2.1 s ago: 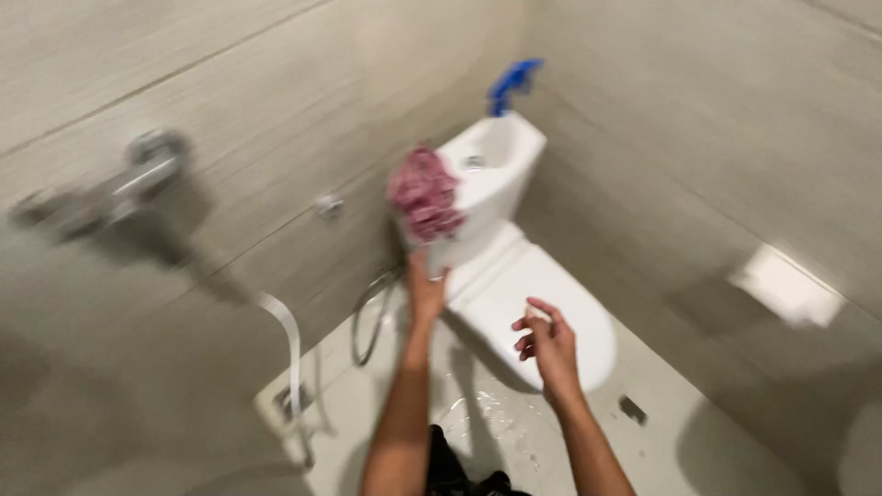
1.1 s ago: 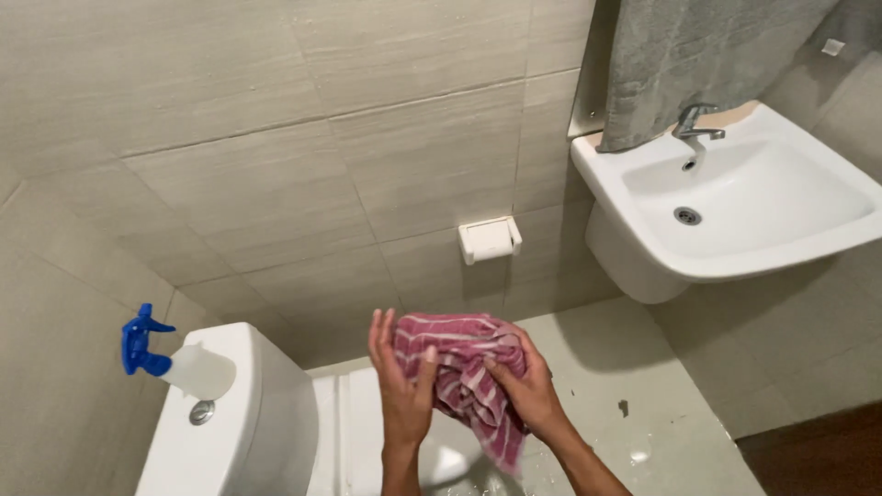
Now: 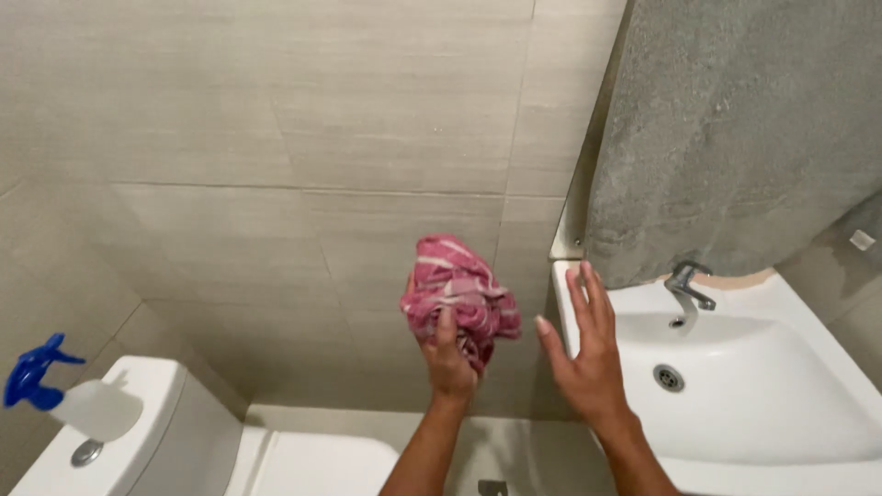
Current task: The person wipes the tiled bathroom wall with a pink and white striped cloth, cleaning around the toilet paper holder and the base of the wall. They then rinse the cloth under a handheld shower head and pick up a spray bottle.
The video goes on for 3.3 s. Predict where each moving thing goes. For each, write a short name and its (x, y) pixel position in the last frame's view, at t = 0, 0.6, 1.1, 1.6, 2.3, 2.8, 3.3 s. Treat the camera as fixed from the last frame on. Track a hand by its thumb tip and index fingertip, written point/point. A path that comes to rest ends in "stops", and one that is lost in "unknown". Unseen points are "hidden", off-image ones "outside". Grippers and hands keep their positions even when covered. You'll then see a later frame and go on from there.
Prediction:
pink and white striped cloth: (458, 299) (553, 50) (532, 14) (508, 31) (561, 38) (527, 174) (534, 172)
left hand: (448, 313)/(435, 288) (578, 106)/(571, 42) (582, 36)/outside (556, 69)/(515, 7) (600, 82)/(563, 21) (539, 203)/(537, 171) (542, 204)/(548, 175)
right hand: (542, 324)/(571, 271) (585, 163)/(596, 127) (585, 150)/(596, 124) (591, 151)/(604, 132) (605, 162)/(618, 140) (593, 171)/(613, 133) (592, 151)/(618, 121)

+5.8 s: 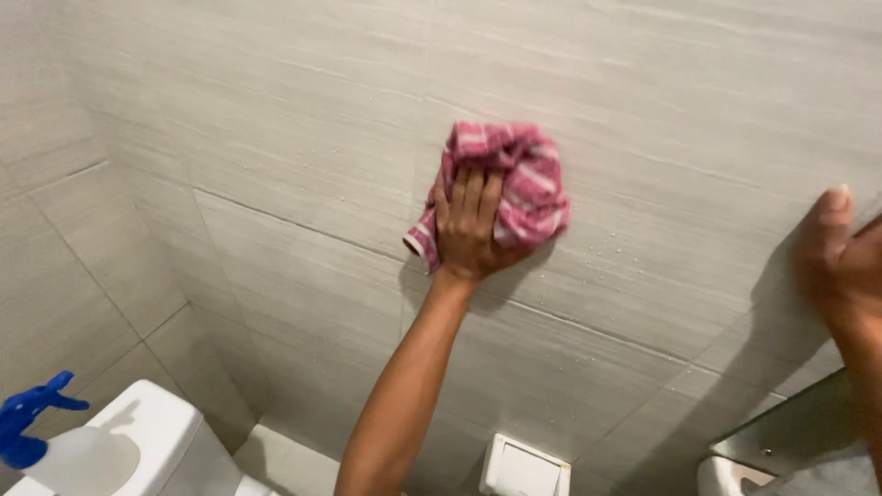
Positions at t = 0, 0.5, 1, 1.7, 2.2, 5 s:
pink and white striped cloth: (506, 186) (526, 199) (579, 240) (589, 198) (641, 179) (500, 134)
left hand: (543, 234)/(498, 166) (551, 246)/(512, 182) (590, 281)/(568, 221) (632, 248)/(589, 176) (686, 256)/(680, 178) (559, 126)/(472, 119)

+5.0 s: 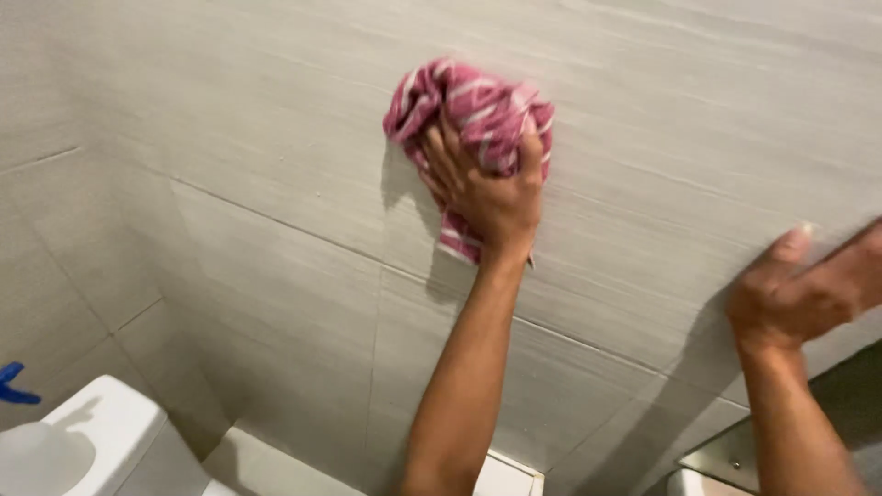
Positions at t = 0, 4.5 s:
pink and white striped cloth: (471, 131) (548, 317)
left hand: (532, 126)/(442, 114) (579, 357)/(545, 302)
right hand: (793, 249)/(871, 217) (765, 235)/(795, 217)

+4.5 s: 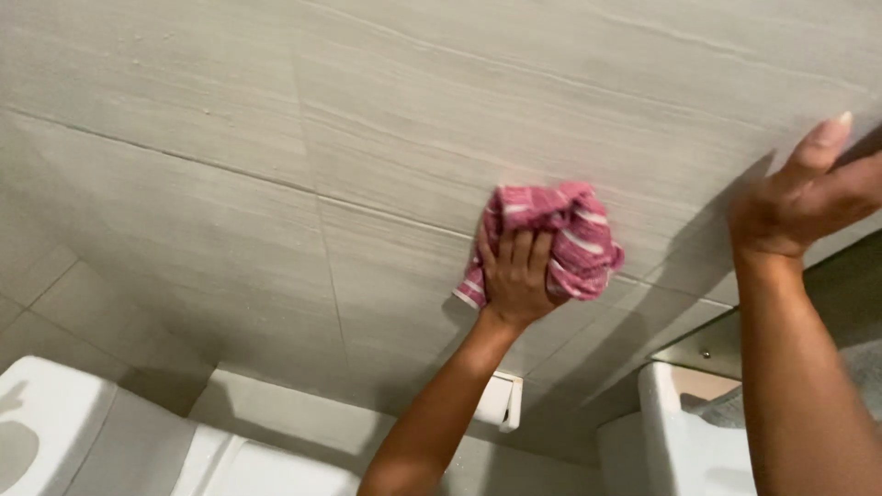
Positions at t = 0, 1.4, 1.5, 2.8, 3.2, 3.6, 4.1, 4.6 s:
pink and white striped cloth: (549, 240) (531, 324) (524, 303) (534, 239) (400, 251) (413, 268) (490, 266) (530, 261)
left hand: (581, 278)/(546, 224) (528, 354)/(538, 315) (527, 338)/(520, 292) (554, 270)/(518, 212) (424, 251)/(366, 228) (436, 262)/(388, 244) (499, 280)/(478, 252) (540, 275)/(519, 244)
right hand: (821, 126)/(854, 101) (798, 140)/outside (804, 137)/(869, 103) (649, 295)/(654, 284) unknown

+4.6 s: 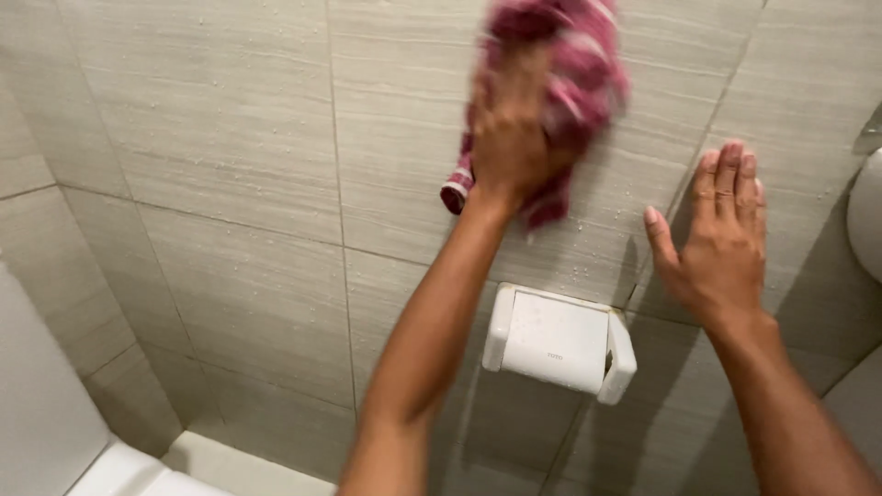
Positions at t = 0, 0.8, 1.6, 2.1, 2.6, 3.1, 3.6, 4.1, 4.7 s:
pink and white striped cloth: (558, 90) (527, 36) (759, 75) (818, 64) (747, 250) (713, 160) (463, 120) (534, 258) (623, 429)
left hand: (575, 126)/(537, 46) (566, 45)/outside (782, 90)/outside (823, 116)/outside (728, 241)/(783, 220) (687, 174)/(707, 131) (460, 140)/(426, 83) (546, 224)/(546, 202) (616, 480)/(607, 457)
right hand: (649, 213)/(714, 150) (603, 240)/(707, 180) (618, 300)/(688, 252) (615, 299)/(688, 252) (623, 329)/(660, 313) (636, 316)/(682, 286) (613, 297)/(692, 243) (603, 298)/(648, 250) (648, 378)/(658, 363)

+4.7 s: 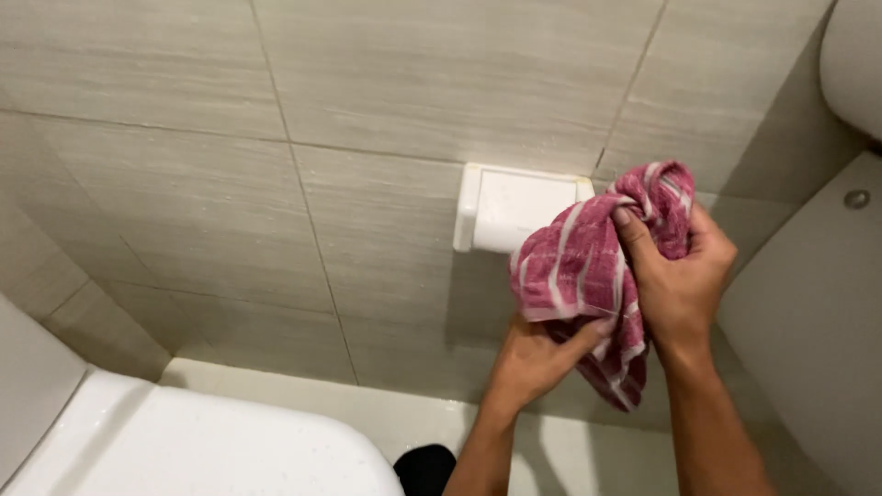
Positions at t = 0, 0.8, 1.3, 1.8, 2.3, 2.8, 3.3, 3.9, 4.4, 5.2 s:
pink and white striped cloth: (599, 269) (649, 295) (596, 329) (650, 331) (603, 362) (580, 341) (616, 360) (595, 357) (611, 365) (577, 373)
left hand: (594, 317)/(584, 301) (668, 383)/(627, 306) (558, 303)/(575, 279) (626, 358)/(631, 229) (594, 344)/(642, 336) (551, 351)/(562, 335) (599, 345)/(646, 348) (572, 350)/(576, 342) (567, 379)/(626, 303) (566, 371)/(567, 359)
right hand: (626, 209)/(636, 194) (650, 215)/(643, 206) (636, 367)/(639, 304) (643, 342)/(616, 333) (566, 383)/(580, 364) (577, 361)/(596, 315) (591, 390)/(591, 375) (583, 376)/(591, 381) (588, 376)/(595, 373) (565, 389)/(574, 385)

